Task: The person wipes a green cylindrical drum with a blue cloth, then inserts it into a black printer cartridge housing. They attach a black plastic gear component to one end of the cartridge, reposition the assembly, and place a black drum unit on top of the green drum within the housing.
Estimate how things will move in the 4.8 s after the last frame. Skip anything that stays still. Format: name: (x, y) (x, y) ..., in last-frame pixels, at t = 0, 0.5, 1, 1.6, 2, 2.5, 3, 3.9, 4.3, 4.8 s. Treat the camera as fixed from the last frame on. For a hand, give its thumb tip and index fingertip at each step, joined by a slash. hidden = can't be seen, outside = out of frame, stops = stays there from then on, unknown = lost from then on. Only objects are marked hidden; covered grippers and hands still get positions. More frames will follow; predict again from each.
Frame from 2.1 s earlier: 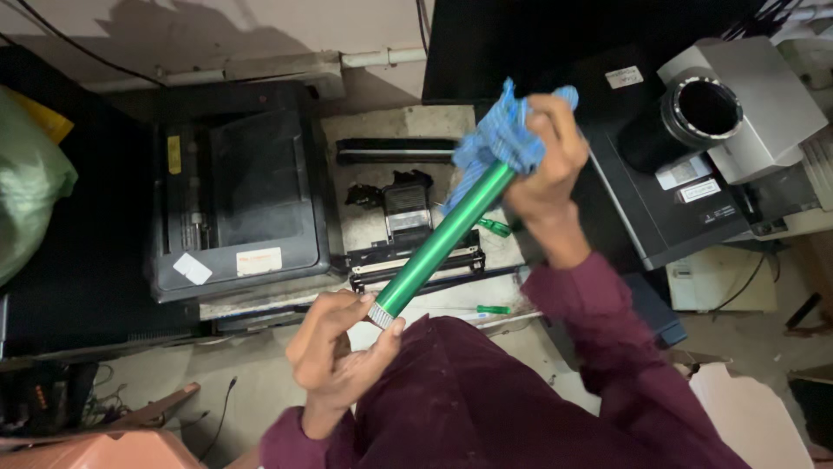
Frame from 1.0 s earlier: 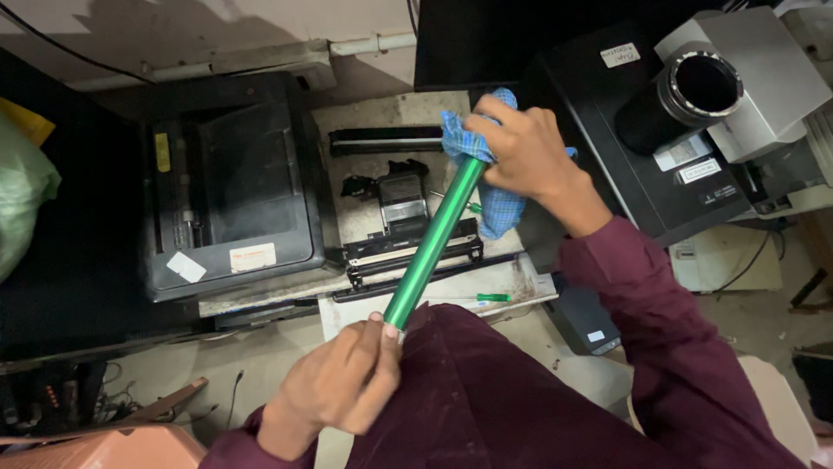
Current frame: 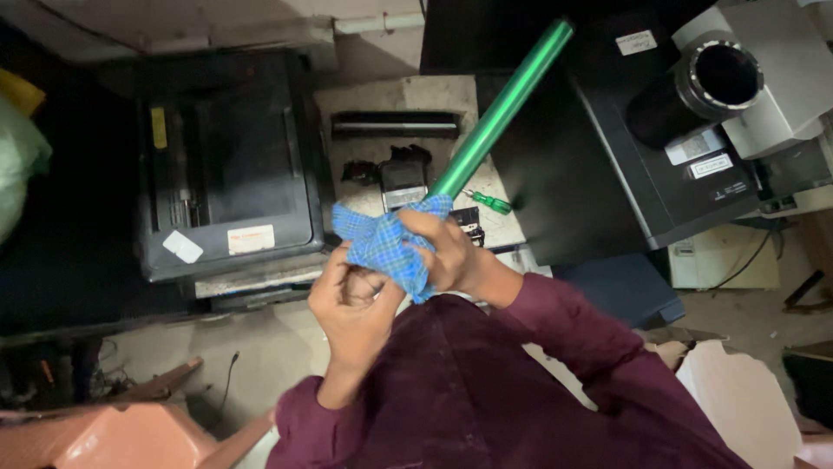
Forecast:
green cylindrical drum: (476, 146) (449, 144) (448, 238) (500, 148) (461, 132) (463, 195) (458, 205) (486, 218) (477, 153) (462, 227)
blue checked cloth: (388, 242) (404, 232) (524, 98) (400, 248) (398, 246) (465, 155) (555, 94) (518, 124) (429, 260) (476, 162)
left hand: (400, 271)/(377, 241) (391, 277)/(395, 265) (379, 366)/(336, 353) (411, 311)/(395, 275) (412, 270)/(401, 267) (386, 306)/(380, 300) (352, 298)/(325, 276) (452, 317)/(433, 325) (452, 310)/(426, 310) (427, 349)/(410, 356)
right hand: (396, 257)/(406, 241) (409, 236)/(401, 217) (513, 89)/(537, 75) (411, 250)/(436, 251) (401, 252)/(404, 231) (460, 171)/(482, 141) (532, 82)/(569, 75) (523, 115)/(538, 113) (431, 261)/(427, 259) (476, 165)/(485, 146)

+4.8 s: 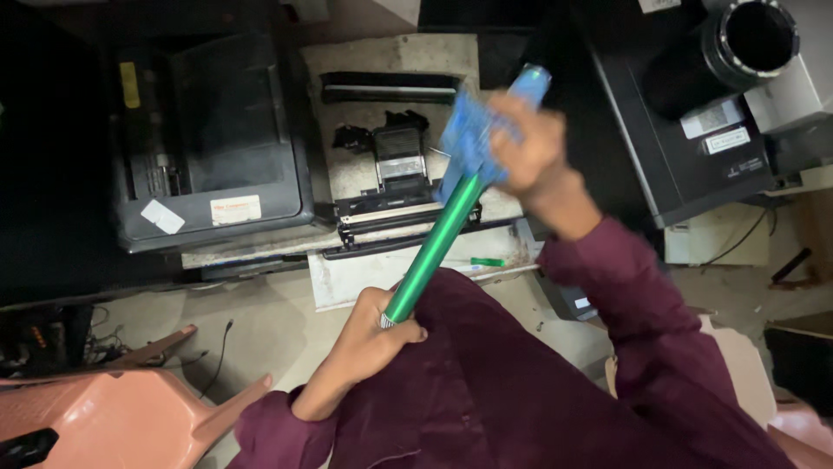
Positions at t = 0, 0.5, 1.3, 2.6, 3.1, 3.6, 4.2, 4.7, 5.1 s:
green cylindrical drum: (459, 206) (435, 228) (432, 217) (502, 153) (467, 251) (436, 243) (426, 246) stops
blue checked cloth: (475, 137) (485, 100) (197, 140) (182, 146) (162, 158) stops
left hand: (421, 331)/(403, 338) (391, 352)/(383, 356) (429, 346)/(407, 352) (125, 123)/(90, 85) (238, 197)/(229, 185) (358, 255)/(343, 235) stops
right hand: (475, 140)/(485, 120) (498, 110)/(497, 93) (345, 151)/(329, 114) (528, 228)/(529, 208) (528, 228)/(526, 235) (495, 224)/(494, 233) (487, 233)/(482, 234) (485, 237)/(482, 232) (492, 240)/(488, 237)

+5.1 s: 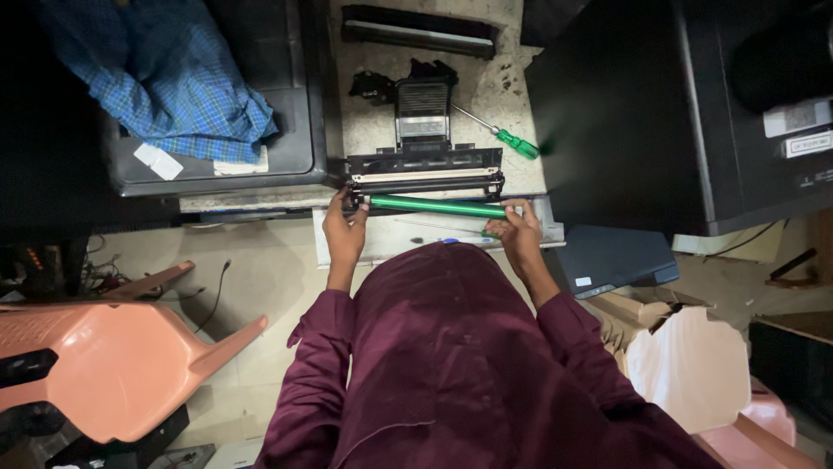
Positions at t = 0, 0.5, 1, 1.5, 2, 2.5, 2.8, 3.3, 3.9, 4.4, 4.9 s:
green cylindrical drum: (437, 206) (434, 206) (460, 223) (184, 50) (214, 93) (214, 93) (214, 93) (214, 93) (214, 93) (214, 93) (194, 85)
thin black roller: (426, 186) (426, 186) (426, 186) (426, 186) (443, 185) (434, 185) (431, 187) (425, 187) (380, 213) (300, 146) (244, 86)
left hand: (365, 203)/(347, 184) (360, 207)/(346, 181) (423, 247)/(408, 232) (236, 149)/(187, 96) (395, 232)/(397, 207) (383, 230)/(381, 192) (383, 230)/(380, 192) (385, 231)/(379, 197) (396, 227)/(393, 199) (275, 185)/(267, 180) (229, 163)/(205, 163)
right hand: (507, 206)/(503, 202) (503, 201)/(496, 200) (511, 189)/(502, 195) (473, 214)/(467, 208) (394, 201)/(393, 190) (395, 194)/(387, 187) (402, 192)/(392, 185) (406, 201)/(391, 189) (364, 238)/(346, 224) (324, 178)/(313, 169) (338, 140)/(308, 126)

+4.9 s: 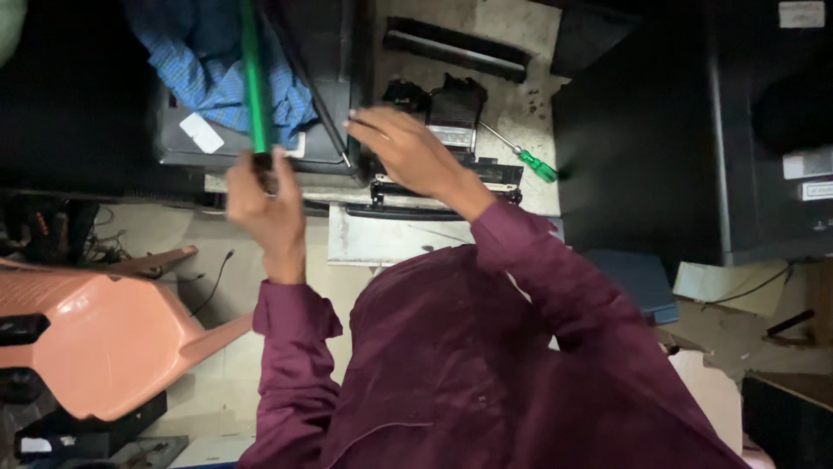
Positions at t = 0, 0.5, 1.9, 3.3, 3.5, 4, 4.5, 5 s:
green cylindrical drum: (254, 76) (270, 108) (446, 195) (443, 194) (446, 195) (457, 191) stops
thin black roller: (305, 81) (321, 87) (321, 87) (321, 87) (321, 87) (321, 87) (352, 88) (464, 175)
left hand: (276, 150)/(254, 147) (223, 215)/(209, 193) (377, 214)/(369, 183) (382, 185)/(365, 184) (382, 185)/(366, 185) (322, 149)/(317, 164) (343, 117)/(339, 137) (424, 226)/(430, 213)
right hand: (377, 143)/(352, 125) (458, 110)/(453, 91) (515, 193)/(522, 189) (504, 200)/(508, 201) (505, 198)/(509, 198) (539, 204)/(534, 212) (541, 208)/(539, 212) (543, 201)/(536, 201)

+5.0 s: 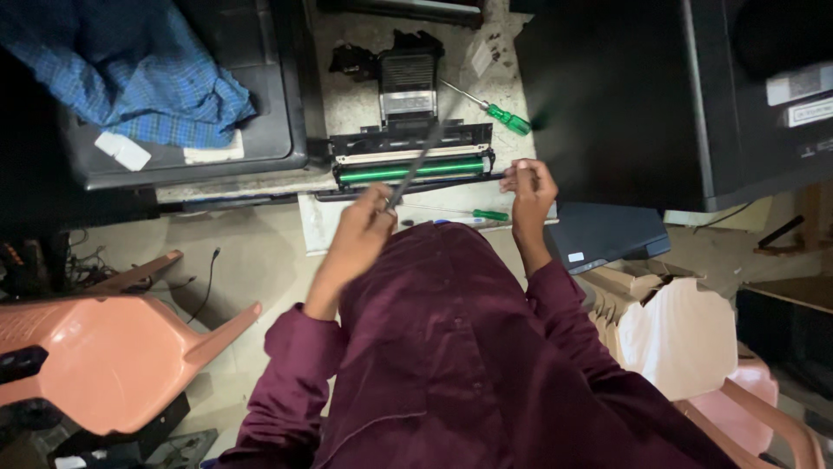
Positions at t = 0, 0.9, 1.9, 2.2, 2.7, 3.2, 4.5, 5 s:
thin black roller: (420, 156) (421, 178) (423, 169) (422, 169) (421, 168) (423, 170) (402, 175) (403, 177)
left hand: (393, 213)/(397, 198) (403, 184)/(410, 169) (407, 175)/(418, 167) (411, 175)/(420, 165) (414, 174)/(415, 165) (412, 182)/(420, 167) (341, 189)/(330, 179) (337, 186)/(328, 180)
right hand: (522, 161)/(515, 161) (484, 173)/(467, 182) (515, 159)/(496, 160) (514, 159)/(495, 160) (490, 173)/(490, 162) (489, 168)/(496, 154) (432, 180)/(421, 174) (437, 184)/(419, 173)

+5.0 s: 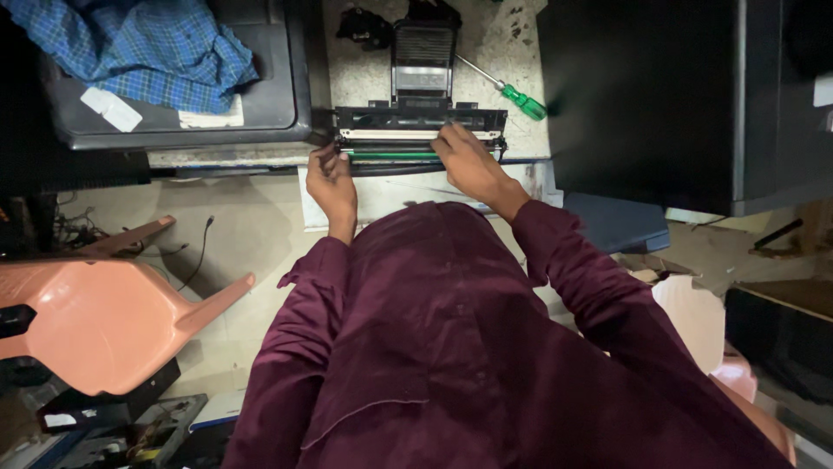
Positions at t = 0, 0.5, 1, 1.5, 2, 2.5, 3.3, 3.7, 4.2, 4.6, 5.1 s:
left hand: (343, 152)/(334, 145) (352, 148)/(335, 147) (348, 146)/(335, 149) (346, 145)/(338, 151) (346, 145)/(336, 148) (350, 145)/(336, 149) (345, 152)/(335, 149) (343, 154)/(334, 149) (344, 152)/(338, 143) (364, 149)/(337, 133) (365, 146)/(337, 136)
right hand: (450, 158)/(433, 145) (442, 153)/(433, 145) (441, 151)/(433, 143) (447, 154)/(433, 144) (501, 143)/(521, 138) (496, 139)/(506, 136) (496, 145)/(505, 145) (494, 155)/(503, 145) (502, 155)/(507, 146) (486, 154)/(498, 137) (485, 143)/(501, 140)

